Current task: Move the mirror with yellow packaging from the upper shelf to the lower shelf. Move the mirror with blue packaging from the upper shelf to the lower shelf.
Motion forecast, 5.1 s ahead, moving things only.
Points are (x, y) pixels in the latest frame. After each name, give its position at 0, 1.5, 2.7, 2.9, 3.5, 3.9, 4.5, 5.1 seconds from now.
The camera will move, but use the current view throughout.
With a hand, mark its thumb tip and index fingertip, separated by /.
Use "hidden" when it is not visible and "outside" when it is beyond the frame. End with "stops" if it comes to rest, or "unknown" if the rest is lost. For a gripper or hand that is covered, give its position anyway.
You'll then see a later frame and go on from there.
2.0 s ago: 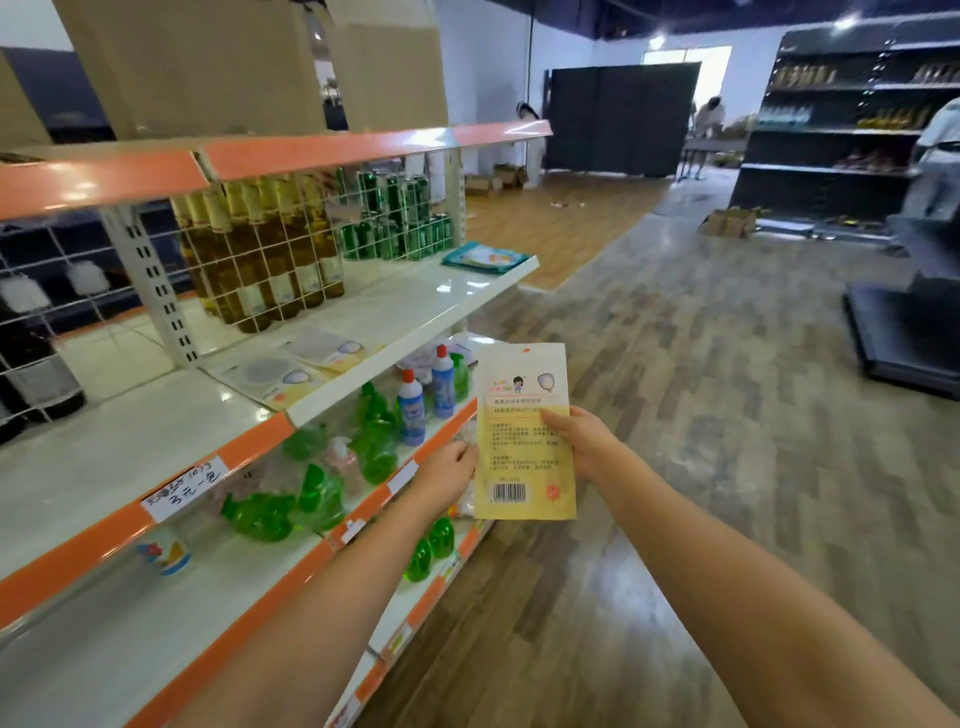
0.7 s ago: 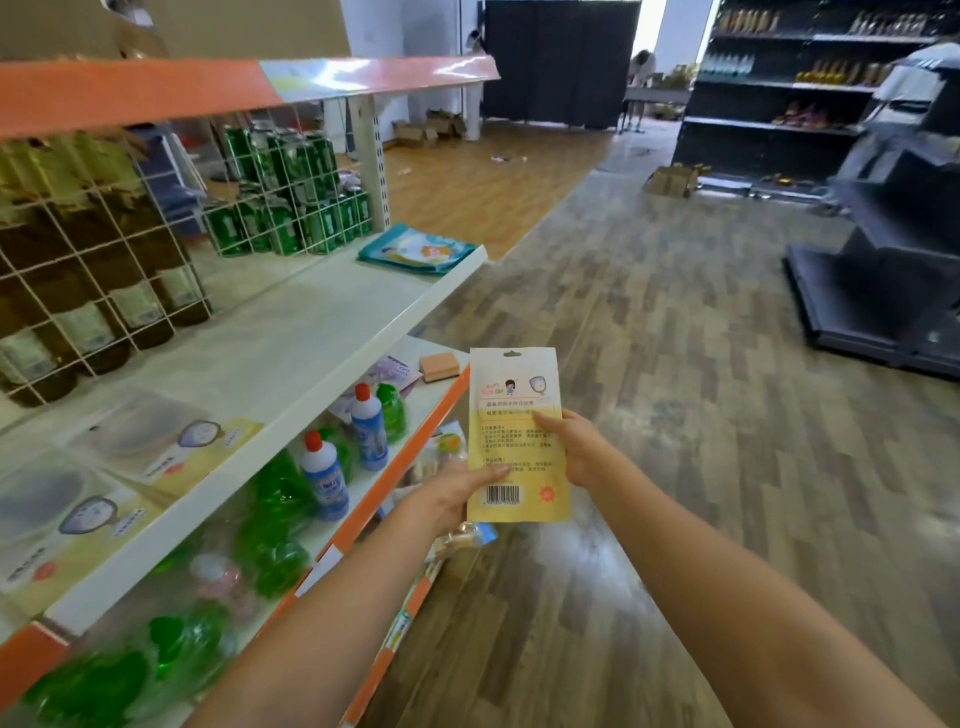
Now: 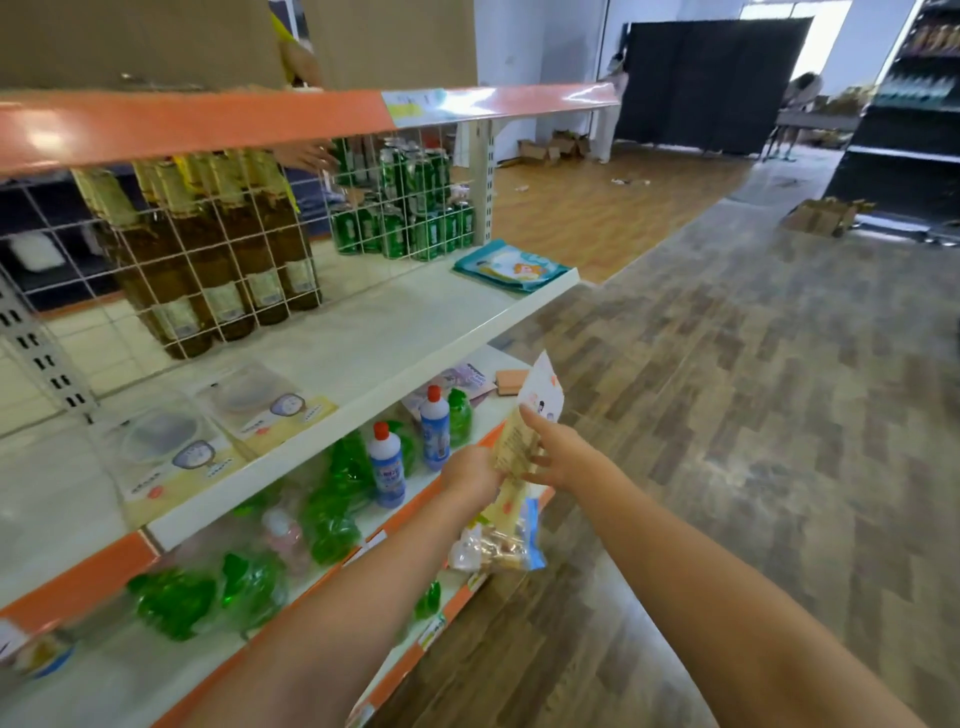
mirror in yellow packaging: (528, 416) (446, 447) (115, 491) (82, 503) (56, 516) (61, 516) (64, 526) (64, 526)
left hand: (494, 466)/(492, 476) (387, 500)/(377, 496) (40, 488)/(47, 494) (12, 504)/(10, 511) outside (1, 519)/outside outside outside
right hand: (511, 410)/(516, 430) (458, 436)/(457, 432) (243, 401)/(238, 403) (248, 401)/(243, 404) (266, 374)/(267, 381) (269, 379)/(269, 386) (245, 391)/(245, 399) outside

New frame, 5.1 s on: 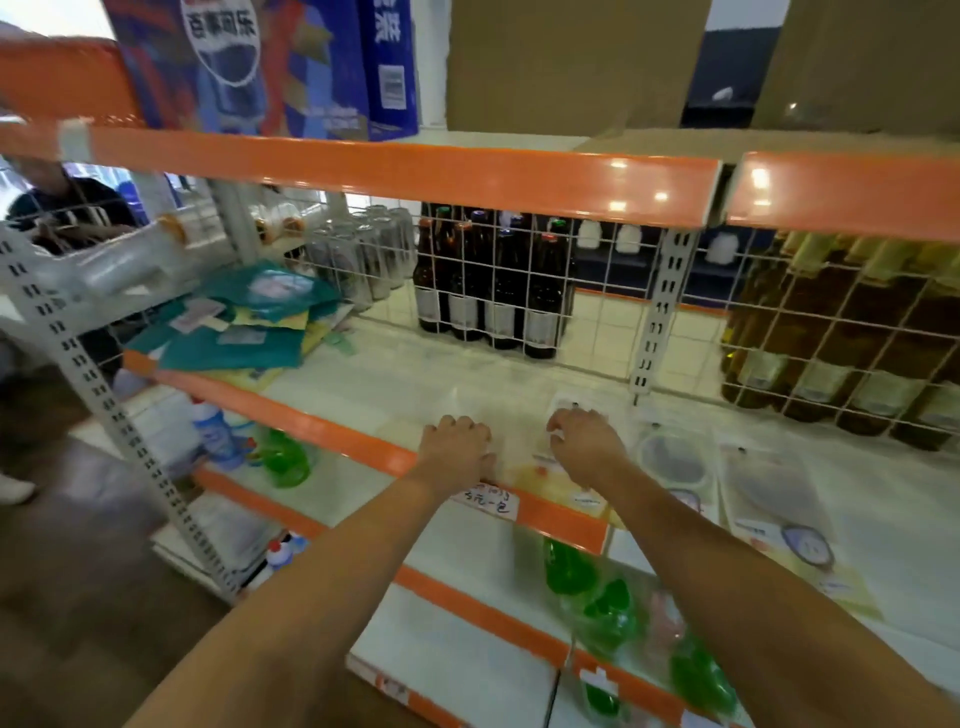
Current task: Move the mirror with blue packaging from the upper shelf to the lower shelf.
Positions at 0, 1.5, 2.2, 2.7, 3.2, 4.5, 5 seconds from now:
orange-rimmed mirror in teal-blue packaging: (270, 290) (270, 290) (266, 292) (270, 296) (258, 296) (279, 349) (262, 489)
left hand: (491, 449)/(482, 430) (210, 339)/(204, 335) (218, 317)/(216, 313) (216, 315)/(215, 314) (203, 322)/(204, 320) (221, 351)/(233, 351) (210, 476)/(226, 474)
right hand: (557, 431)/(550, 421) (302, 295)/(308, 295) (301, 286)/(315, 284) (301, 280)/(325, 282) (274, 284)/(283, 298) (317, 361)/(325, 360) (309, 506)/(311, 499)

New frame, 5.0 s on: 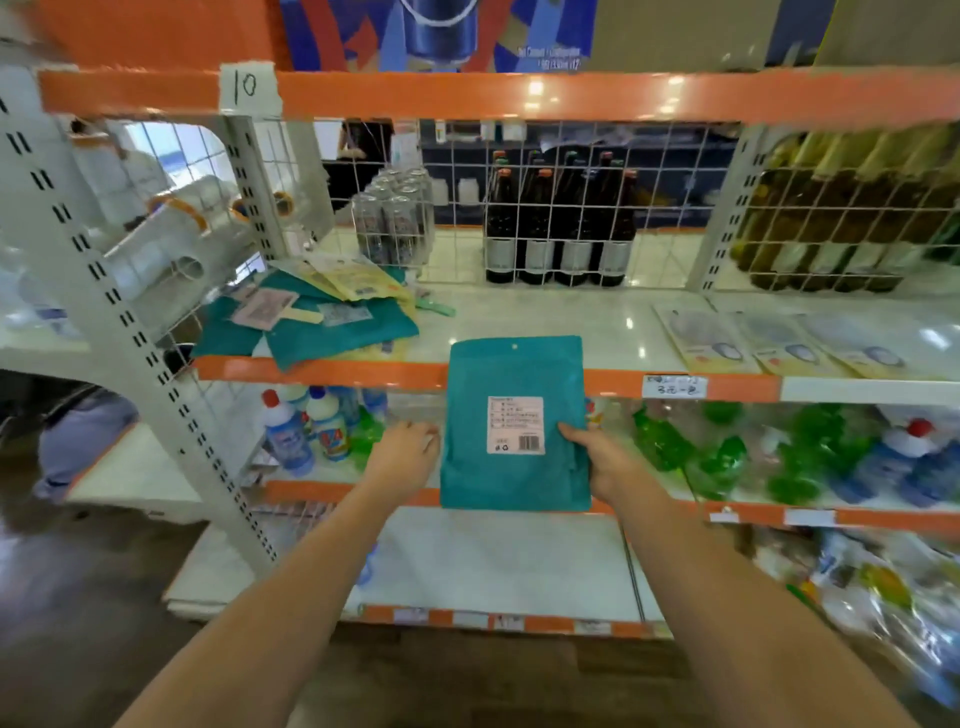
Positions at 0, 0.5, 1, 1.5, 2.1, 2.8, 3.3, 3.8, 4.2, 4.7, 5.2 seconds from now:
orange-rimmed mirror in teal-blue packaging: (514, 423) (519, 466) (498, 474) (496, 488) (454, 513) (529, 545) (716, 650) outside outside outside outside
left hand: (433, 435)/(432, 434) (431, 484)/(436, 485) (413, 486)/(422, 497) (453, 508)/(456, 508) (435, 501)/(432, 506) (479, 541)/(482, 519) (621, 569)/(617, 559) outside/(936, 721) outside outside outside
right hand: (553, 428)/(544, 424) (557, 471)/(551, 466) (536, 479)/(533, 478) (536, 493)/(533, 491) (498, 483)/(500, 494) (545, 542)/(553, 543) (787, 688)/(787, 695) outside outside outside outside

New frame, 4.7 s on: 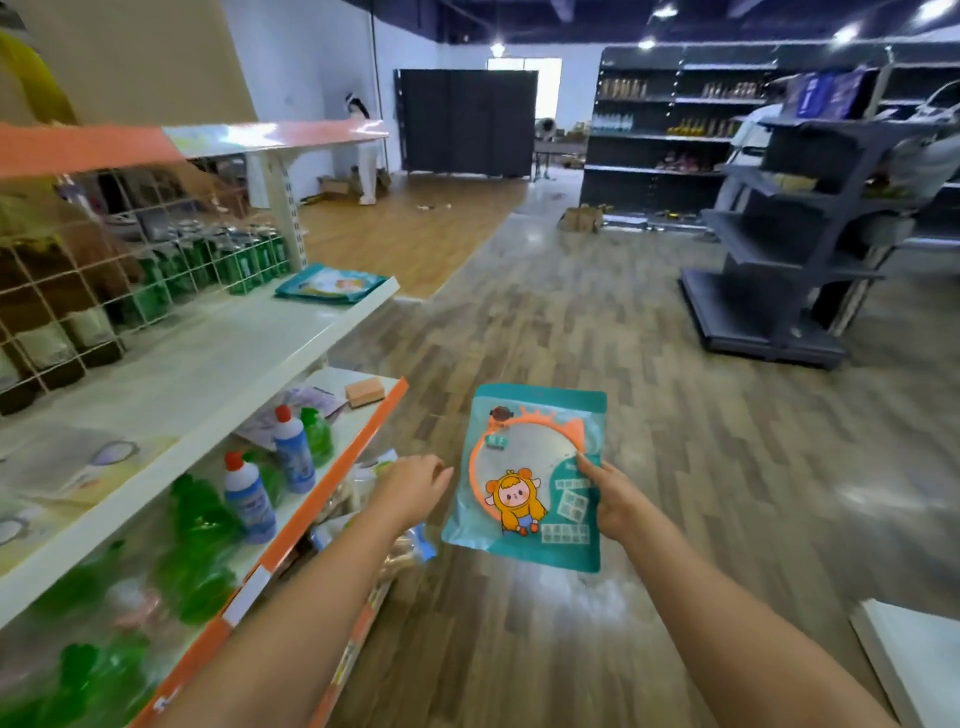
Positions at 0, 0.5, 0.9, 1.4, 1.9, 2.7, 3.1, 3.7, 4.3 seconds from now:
orange-rimmed mirror in teal-blue packaging: (528, 476) (547, 438) (537, 359) (494, 335) (441, 287) (338, 277) (284, 300) (288, 322) (294, 314)
left hand: (448, 463)/(441, 471) (490, 426)/(483, 438) (498, 350)/(491, 362) (463, 324)/(463, 332) (415, 278)/(417, 283) (314, 281)/(321, 282) (267, 310)/(270, 313) (263, 326)/(269, 341) (279, 308)/(260, 309)
right hand: (568, 464)/(566, 471) (579, 424)/(579, 428) (566, 344)/(567, 348) (516, 317)/(516, 320) (466, 270)/(465, 277) (376, 253)/(374, 262) (354, 262)/(353, 271) (352, 264)/(355, 275) (342, 272)/(337, 279)

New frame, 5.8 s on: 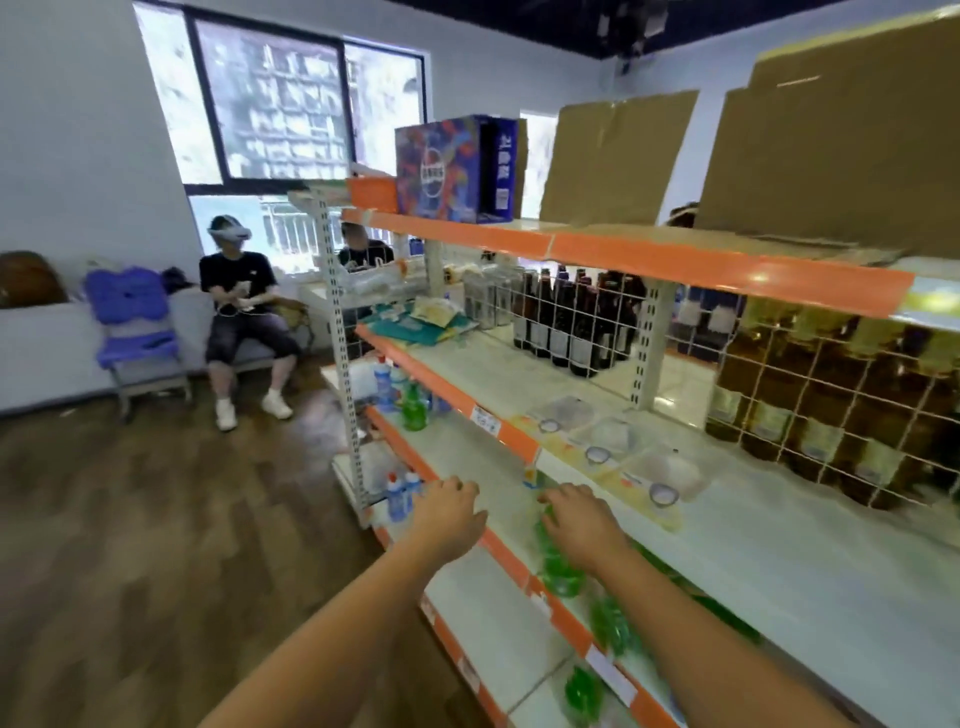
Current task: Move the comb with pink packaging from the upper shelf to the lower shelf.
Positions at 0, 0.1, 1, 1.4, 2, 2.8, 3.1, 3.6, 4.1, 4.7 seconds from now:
comb in pink packaging: hidden hidden (394, 312) (394, 312) (394, 312) (394, 312) (391, 310) (375, 304) (385, 308) (386, 352)
left hand: (478, 504)/(467, 485) (447, 495)/(436, 481) (365, 406)/(354, 408) (328, 368)/(321, 371) (343, 348)/(340, 350) (353, 322)/(352, 323) (355, 316)/(355, 320) (363, 323)/(365, 327) (364, 326)/(370, 328) (367, 362)/(380, 363)
right hand: (536, 502)/(536, 486) (505, 494)/(504, 479) (407, 390)/(408, 388) (370, 354)/(371, 361) (375, 322)/(385, 326) (398, 318)/(405, 318) (389, 317)/(390, 317) (375, 315)/(373, 314) (370, 327)/(375, 323) (367, 377)/(369, 370)

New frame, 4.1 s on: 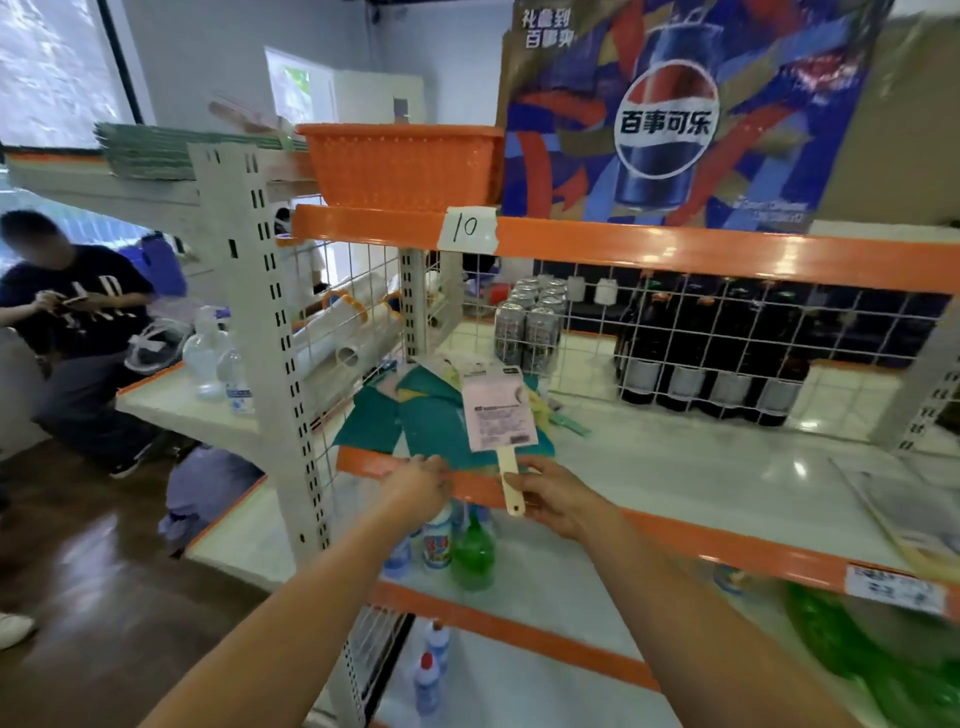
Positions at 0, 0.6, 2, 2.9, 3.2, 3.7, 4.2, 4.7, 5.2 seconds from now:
comb in pink packaging: (499, 420) (639, 532) (684, 573) (657, 578) (669, 597) (695, 582) (755, 657) (907, 648) (871, 553)
left hand: (447, 470)/(440, 464) (579, 567)/(571, 546) (633, 550)/(632, 552) (643, 554)/(640, 546) (636, 557)/(638, 558) (622, 549)/(624, 549) (713, 627)/(720, 634) (854, 612)/(860, 616) (837, 539)/(846, 544)
right hand: (501, 477)/(502, 463) (633, 611)/(635, 594) (672, 653)/(676, 639) (653, 654)/(670, 635) (662, 672)/(657, 657) (682, 670)/(669, 643) outside/(717, 723) outside/(914, 724) outside

